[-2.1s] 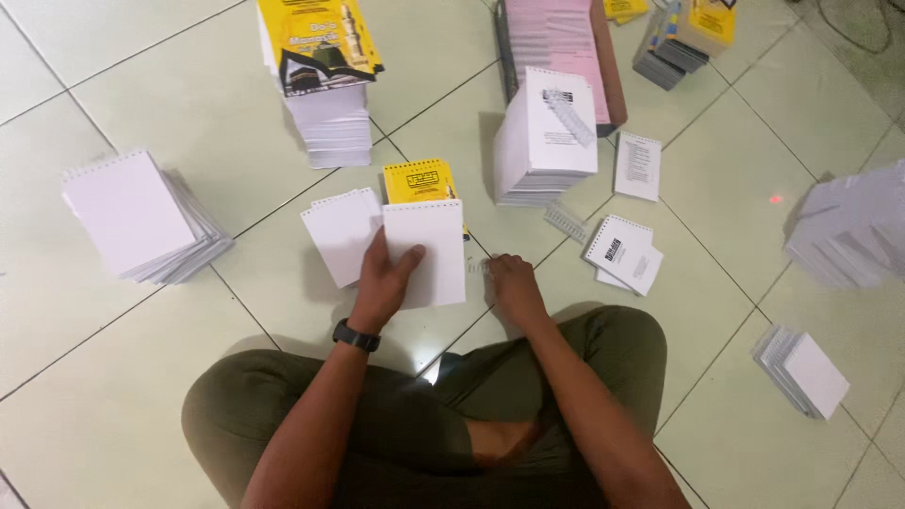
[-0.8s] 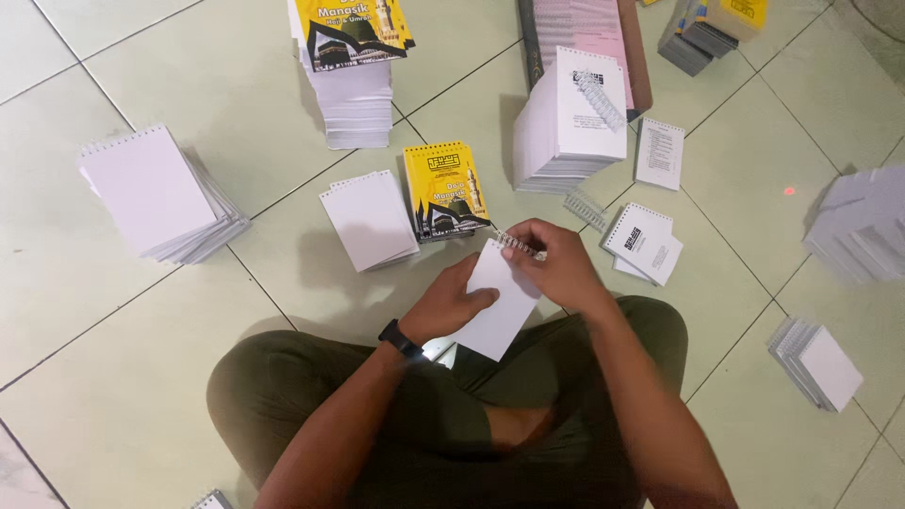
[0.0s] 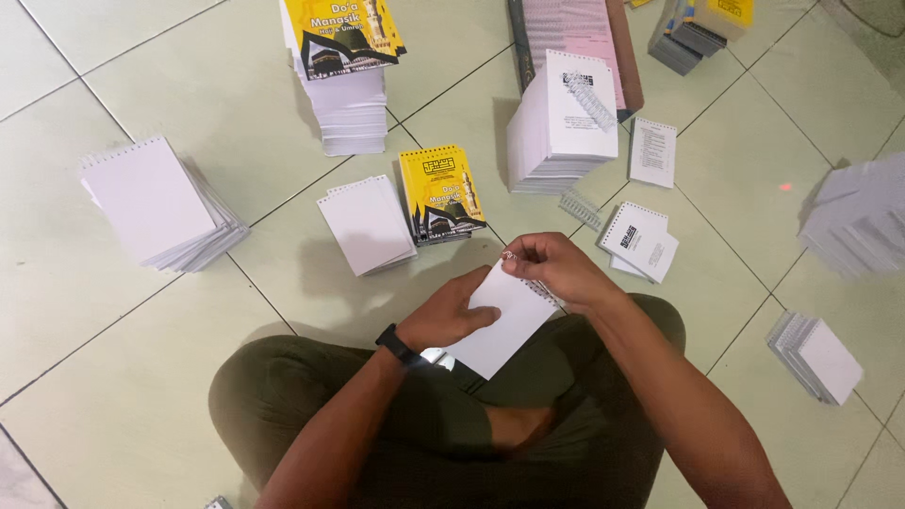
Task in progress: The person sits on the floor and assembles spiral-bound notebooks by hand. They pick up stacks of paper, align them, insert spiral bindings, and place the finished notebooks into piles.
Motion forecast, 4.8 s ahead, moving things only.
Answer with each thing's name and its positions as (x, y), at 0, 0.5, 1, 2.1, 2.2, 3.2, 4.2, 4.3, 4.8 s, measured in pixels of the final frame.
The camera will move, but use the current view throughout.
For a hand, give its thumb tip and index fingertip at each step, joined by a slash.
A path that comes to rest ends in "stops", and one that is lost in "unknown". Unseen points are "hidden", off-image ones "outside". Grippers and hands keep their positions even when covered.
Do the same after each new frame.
white hole-punched paper stack (notebook): (501, 318) (494, 321) (491, 323) (477, 301) (474, 296) (475, 303) (474, 301) (472, 301) (481, 306)
white wire spiral binding: (533, 280) (524, 276) (523, 279) (505, 250) (504, 247) (499, 251) (500, 251) (500, 252) (502, 261)
left hand: (504, 310)/(505, 263) (495, 315)/(495, 271) (492, 313)/(499, 266) (481, 294)/(474, 245) (476, 289)/(480, 248) (476, 291)/(481, 265) (476, 289)/(481, 257) (472, 292)/(479, 258) (486, 297)/(476, 243)
right hand: (502, 269)/(501, 266) (503, 279)/(510, 267) (507, 278)/(514, 282) (492, 257)/(506, 256) (493, 254)/(505, 254) (511, 271)/(524, 269) (503, 264)/(514, 261) (498, 270)/(515, 262) (490, 269)/(506, 264)

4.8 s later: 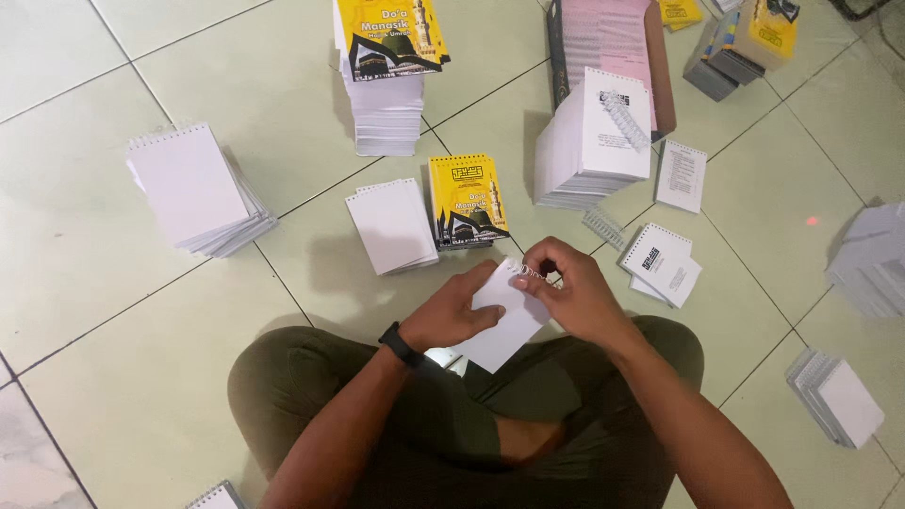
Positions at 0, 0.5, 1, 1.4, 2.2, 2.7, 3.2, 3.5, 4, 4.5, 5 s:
white hole-punched paper stack (notebook): (502, 315) (504, 314) (510, 321) (501, 313) (499, 307) (500, 270) (497, 274) (494, 273) (504, 282) (517, 286) (515, 286)
white wire spiral binding: (527, 273) (532, 270) (544, 279) (542, 274) (537, 268) (542, 313) (541, 321) (538, 324) (524, 300) (527, 281) (522, 282)
left hand: (508, 307)/(502, 252) (505, 311)/(507, 259) (507, 319)/(517, 275) (502, 310)/(508, 267) (501, 303)/(511, 279) (497, 283)/(514, 281) (499, 289)/(511, 290) (500, 289)/(509, 292) (488, 284)/(508, 278) (498, 289)/(509, 276) (499, 296)/(510, 274)
right hand: (515, 280)/(532, 276) (521, 283)/(531, 249) (533, 288)/(536, 284) (534, 288)/(540, 284) (533, 293)/(544, 278) (553, 300)/(553, 306) (556, 308)/(547, 313) (555, 311)/(546, 317) (542, 282)/(542, 272) (537, 288)/(539, 264) (520, 285)/(521, 266)

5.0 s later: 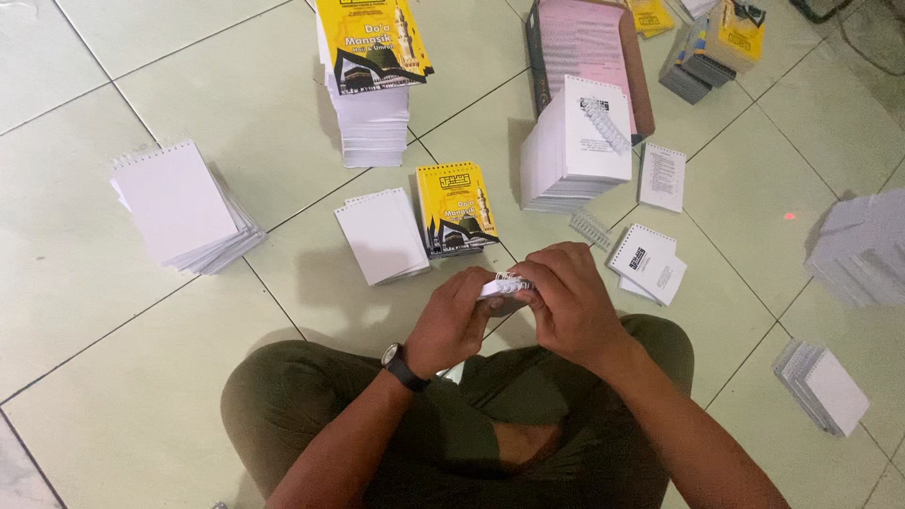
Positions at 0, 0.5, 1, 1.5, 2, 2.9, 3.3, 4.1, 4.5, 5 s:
white hole-punched paper stack (notebook): (506, 290) (511, 288) (509, 285) (507, 286) (494, 290) (489, 298) (495, 302) (497, 304) (499, 300) (496, 295)
white wire spiral binding: (513, 286) (518, 293) (521, 285) (517, 285) (532, 328) (533, 357) (535, 358) (535, 356) (532, 346) (530, 344)
left hand: (492, 300)/(501, 278) (493, 295)/(506, 279) (485, 288)/(497, 271) (484, 293)/(497, 276) (488, 301)/(509, 295) (495, 328)/(507, 326) (499, 322)/(512, 325) (504, 317)/(516, 319) (498, 323)/(515, 309) (498, 316)/(514, 309)
right hand: (512, 288)/(512, 269) (504, 289)/(512, 274) (522, 285)/(523, 264) (534, 284)/(532, 270) (549, 314)/(550, 291) (567, 313)/(562, 313) (577, 316)/(568, 312) (567, 326)/(559, 320) (553, 319)/(552, 316) (547, 321)/(550, 327)

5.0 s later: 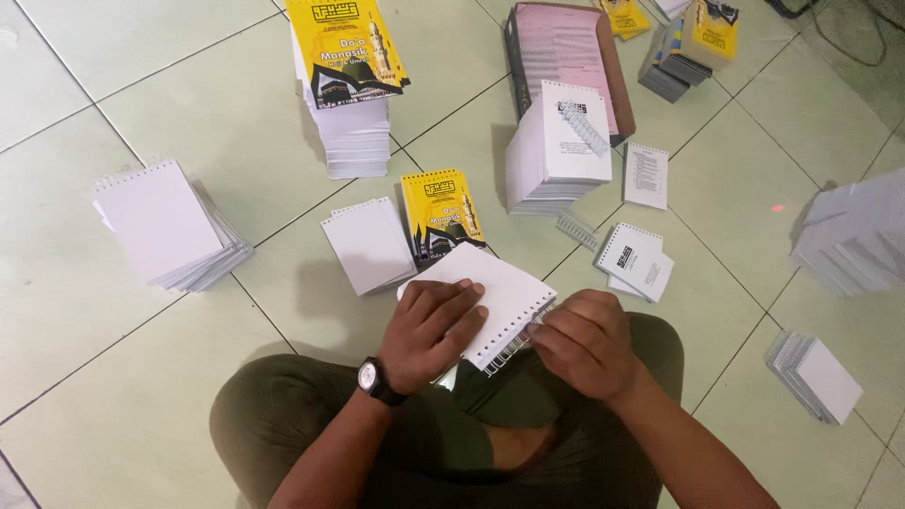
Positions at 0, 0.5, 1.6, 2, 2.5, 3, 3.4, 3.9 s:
white hole-punched paper stack (notebook): (478, 300) (477, 301) (475, 309) (484, 288) (447, 273) (435, 276) (428, 275) (426, 264)
white wire spiral binding: (513, 346) (518, 352) (487, 319) (496, 283) (511, 256) (505, 269) (501, 269) (501, 250)
left hand: (481, 320)/(495, 312) (483, 320)/(494, 321) (455, 298)/(483, 286) (457, 303)/(473, 279) (411, 250)/(411, 246) (398, 255)/(394, 253) stops
right hand: (530, 323)/(532, 329) (548, 313)/(547, 311) (488, 310)/(477, 287) (488, 298)/(489, 274) (501, 246)/(496, 240) (492, 268)/(490, 260) (492, 256)/(493, 253) (490, 268)/(495, 261)

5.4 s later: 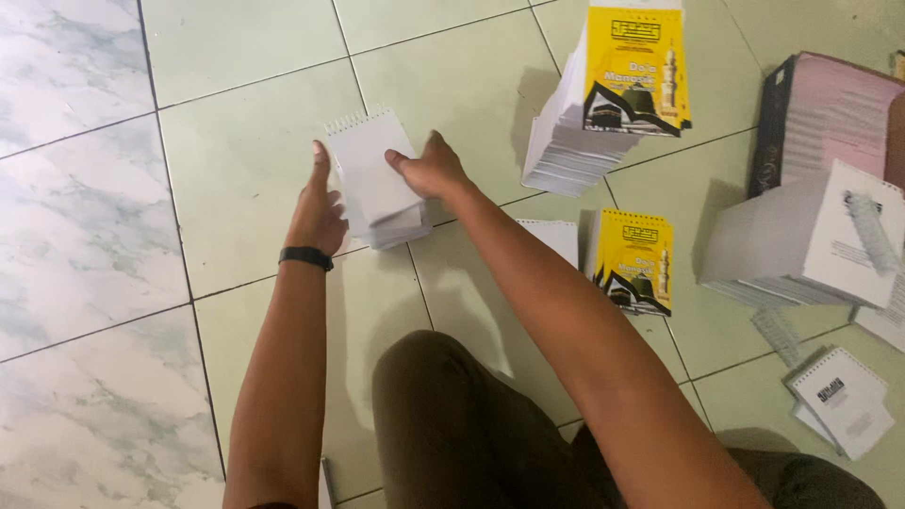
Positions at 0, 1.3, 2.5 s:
white hole-punched paper stack (notebook): (375, 167) (427, 193) (427, 193)
white wire spiral binding: (358, 120) (399, 141) hidden
left hand: (314, 146)/(326, 161) (626, 344)/(618, 338) (616, 319)/(610, 307)
right hand: (385, 150)/(434, 133) outside (841, 411)/(872, 390)

